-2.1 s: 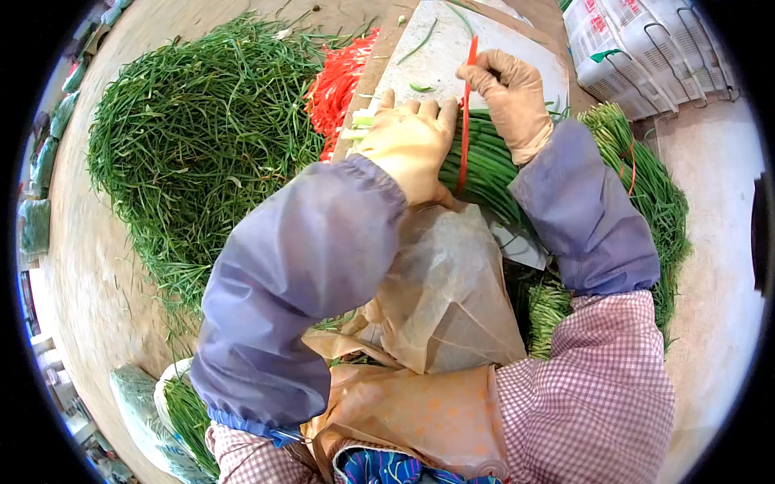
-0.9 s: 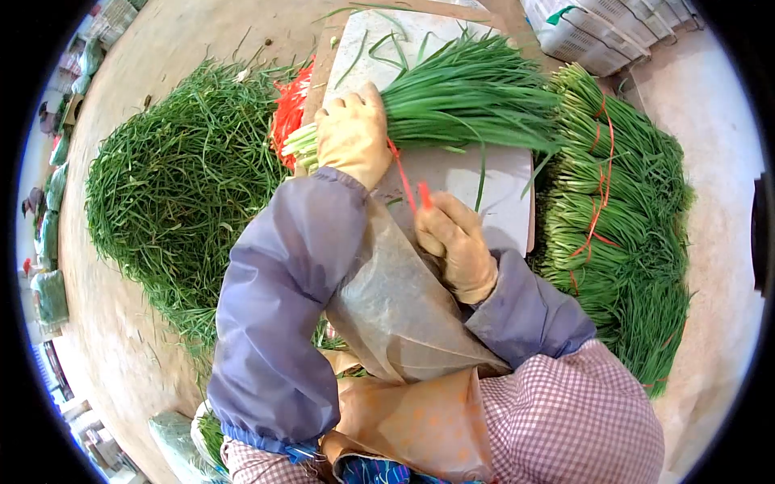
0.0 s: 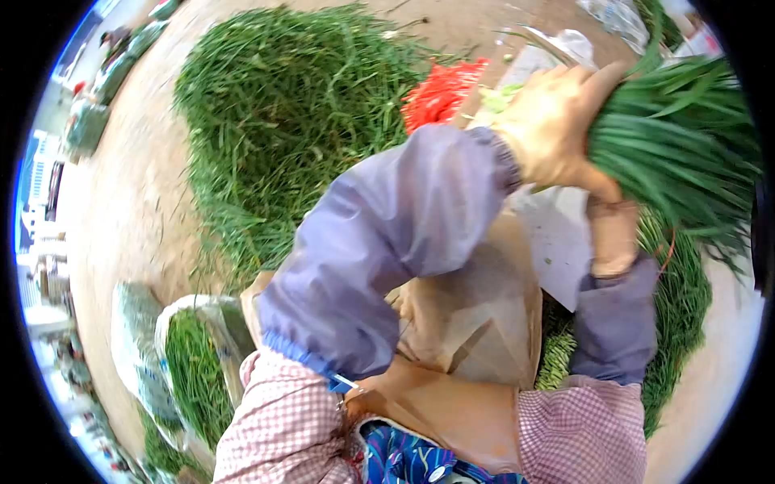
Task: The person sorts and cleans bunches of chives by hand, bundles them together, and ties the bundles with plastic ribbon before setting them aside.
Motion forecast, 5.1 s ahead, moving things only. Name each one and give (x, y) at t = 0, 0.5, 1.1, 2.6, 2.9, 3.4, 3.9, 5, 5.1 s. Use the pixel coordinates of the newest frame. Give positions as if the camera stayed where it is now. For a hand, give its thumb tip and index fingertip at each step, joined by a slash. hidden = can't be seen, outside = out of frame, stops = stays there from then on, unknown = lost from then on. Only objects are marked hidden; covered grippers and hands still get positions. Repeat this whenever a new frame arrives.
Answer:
thick bundle of trimmed chives: (636, 136) (645, 130) (556, 161) (552, 174) (540, 160) (287, 209) (211, 336) (258, 351) (260, 359)
red plastic ribbon: (581, 179) (600, 176) (518, 175) (517, 197) (470, 172) (347, 218) (207, 314) (279, 360) (262, 353)
left hand: (605, 195)/(616, 76) (613, 185)/(592, 101) (508, 200)/(516, 122) (509, 178)/(507, 97) (376, 210)/(354, 170) (323, 313)/(246, 186) (218, 344)/(180, 296) (256, 381)/(253, 334) (235, 369)/(257, 325)
right hand: (591, 178)/(590, 158) (575, 169)/(564, 171) (550, 175)/(538, 179) (644, 258)/(610, 236) (506, 185)/(489, 124) (316, 289)/(276, 136) (202, 379)/(165, 367) (288, 379)/(283, 324) (291, 395)/(287, 328)

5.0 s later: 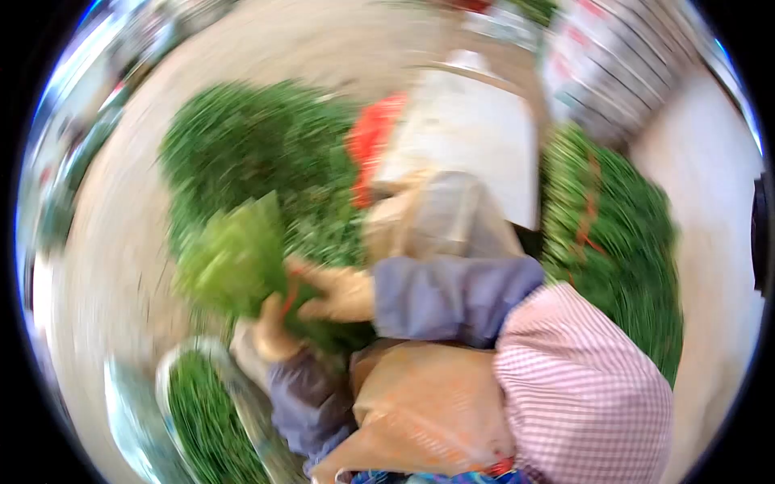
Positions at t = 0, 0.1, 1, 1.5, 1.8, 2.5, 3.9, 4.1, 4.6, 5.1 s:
thick bundle of trimmed chives: (272, 284) (275, 299) (380, 201) (525, 165) (541, 195) (644, 222) (598, 223) (654, 212) (631, 201) (583, 183)
red plastic ribbon: (292, 290) (276, 291) (397, 208) (542, 121) (576, 150) (686, 243) (613, 234) (677, 192) (694, 207) (658, 180)
left hand: (275, 298)/(266, 273) (253, 305)/(268, 275) (423, 203)/(356, 149) (506, 260)/(435, 162) (439, 289)/(412, 238) (300, 231)/(292, 219) (291, 281)/(287, 269) (298, 277)/(292, 264) (383, 226)/(384, 220) (554, 269)/(543, 254)
right hand: (303, 311)/(290, 264) (309, 324)/(293, 271) (374, 273)/(385, 159) (570, 157)/(533, 118) (594, 176)/(569, 160) (678, 241)/(671, 232) (606, 251)/(612, 215) (673, 203)/(678, 190) (687, 211)/(679, 198) (650, 178)/(640, 169)

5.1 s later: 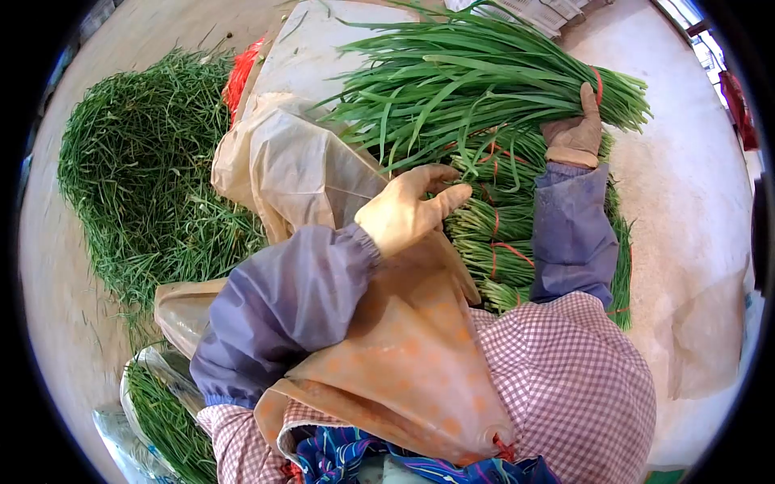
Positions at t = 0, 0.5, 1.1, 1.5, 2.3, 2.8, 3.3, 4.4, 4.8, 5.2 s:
thick bundle of trimmed chives: (496, 91) (496, 97) (490, 96) (480, 99) (484, 100) (483, 105) (479, 101) (519, 110) (558, 146) (524, 166)
red plastic ribbon: (598, 87) (592, 99) (593, 104) (586, 102) (579, 93) (573, 97) (578, 92) (612, 100) (580, 155) hidden
left hand: (458, 195)/(445, 178) (444, 179)/(442, 189) (409, 218)/(407, 231) (386, 159)/(374, 159) (393, 96)/(390, 69) (371, 62)/(363, 63) (430, 151)/(422, 144) (368, 89)/(366, 105) (174, 135)/(195, 139) (133, 241)/(142, 240)
right hand: (587, 84)/(573, 75) (579, 96)/(568, 89) (581, 102)/(568, 96) (575, 102)/(561, 96) (569, 99)/(553, 90) (562, 101)/(548, 93) (564, 96)/(551, 85) (599, 101)/(593, 90) (582, 179)/(576, 129) (517, 194)/(504, 159)

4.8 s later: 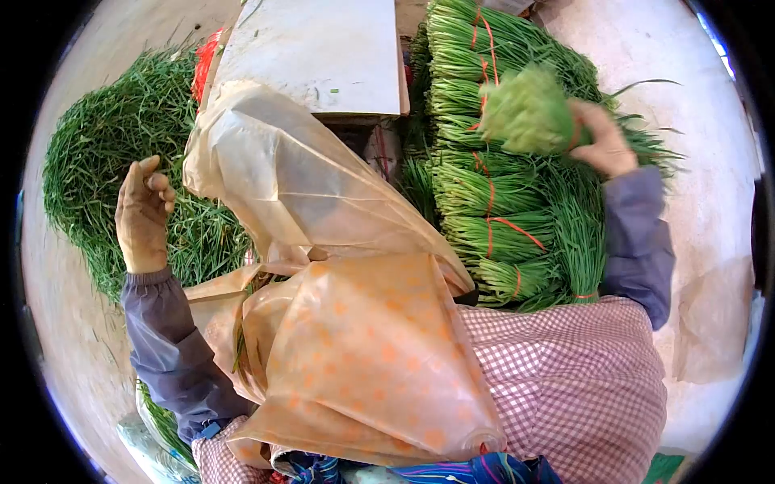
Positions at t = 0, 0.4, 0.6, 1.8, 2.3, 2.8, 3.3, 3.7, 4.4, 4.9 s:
thick bundle of trimmed chives: (551, 119) (513, 138) (481, 78) hidden hidden hidden hidden hidden hidden hidden
loose handful of chives: hidden hidden hidden hidden hidden outside outside outside (242, 478) outside
left hand: (134, 166)/(156, 162) (121, 267)/(130, 262) (128, 270)/(135, 262) (150, 319)/(135, 300) (156, 415)/(146, 408) outside outside outside outside outside
right hand: (577, 155)/(570, 101) (507, 168)/(492, 131) (466, 92)/(452, 68) (149, 51)/(153, 58) (260, 37)/(249, 23) (219, 482)/outside outside outside (234, 464)/(242, 480) (213, 478)/outside

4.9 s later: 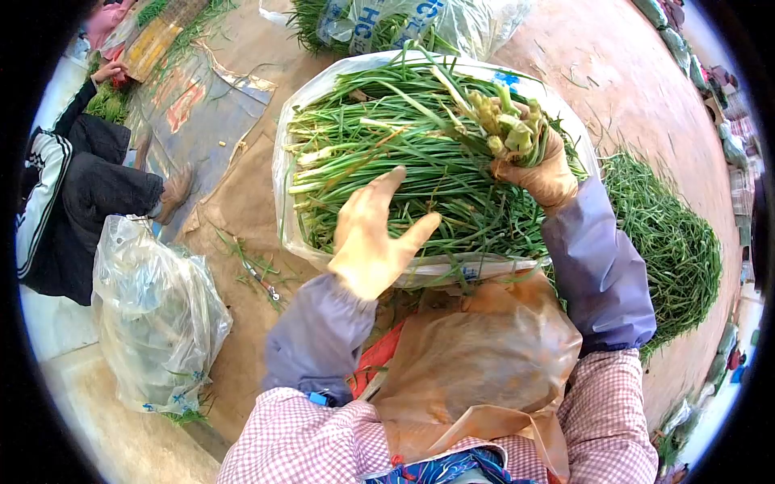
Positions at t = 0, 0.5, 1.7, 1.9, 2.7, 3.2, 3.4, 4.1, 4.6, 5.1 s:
loose handful of chives: (515, 136) (476, 145) (637, 310) (619, 399) (621, 463) (649, 368) (684, 362) (585, 389) (561, 412) (556, 422)
left hand: (431, 217)/(396, 172) (519, 200)/(439, 86) (690, 353)/(692, 263) unknown
right hand: (490, 165)/(497, 104) (467, 178)/(467, 117) (721, 331)/(723, 314) (704, 388)/(710, 367) (657, 424)/(667, 403) (620, 398)/(616, 372) (631, 411)/(629, 386) (641, 352)/(637, 342) (606, 410)/(647, 370) (641, 413)/(639, 408)

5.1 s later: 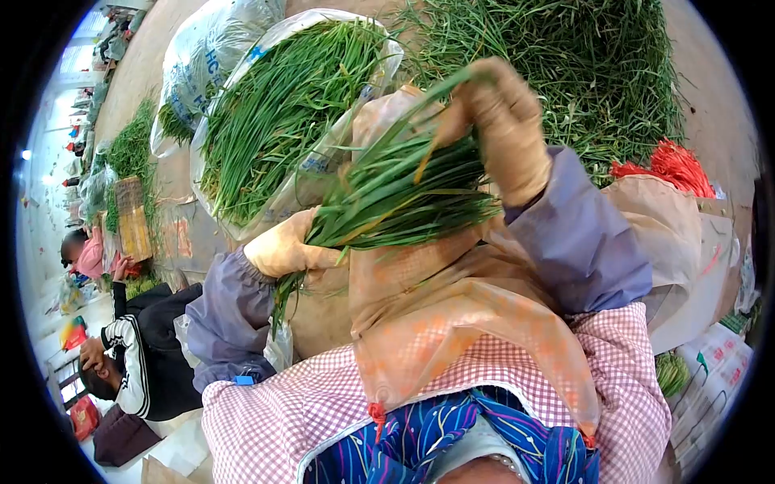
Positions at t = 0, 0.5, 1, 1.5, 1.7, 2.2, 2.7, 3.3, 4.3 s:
loose handful of chives: (394, 200) (406, 186) (410, 195) (407, 199) (417, 206) (426, 222) (427, 197) (429, 209) (435, 190)
small sprig of chives: hidden hidden hidden hidden hidden (491, 27) (543, 46) (533, 75) (558, 52)
left hand: (347, 261)/(357, 219) (338, 257)/(363, 240) (337, 271)/(363, 245) (344, 277)/(375, 258) (340, 275)/(364, 258) (340, 270)/(352, 250) (348, 265)/(360, 248) (352, 261)/(364, 241) (361, 250)/(374, 236)
right hand: (463, 85)/(452, 86) (567, 71)/(577, 38) (499, 109)/(495, 118) (496, 113)/(492, 114) (530, 109)/(528, 101) (505, 45)/(503, 50) (587, 57)/(582, 56) (562, 83)/(546, 88) (602, 56)/(593, 56)

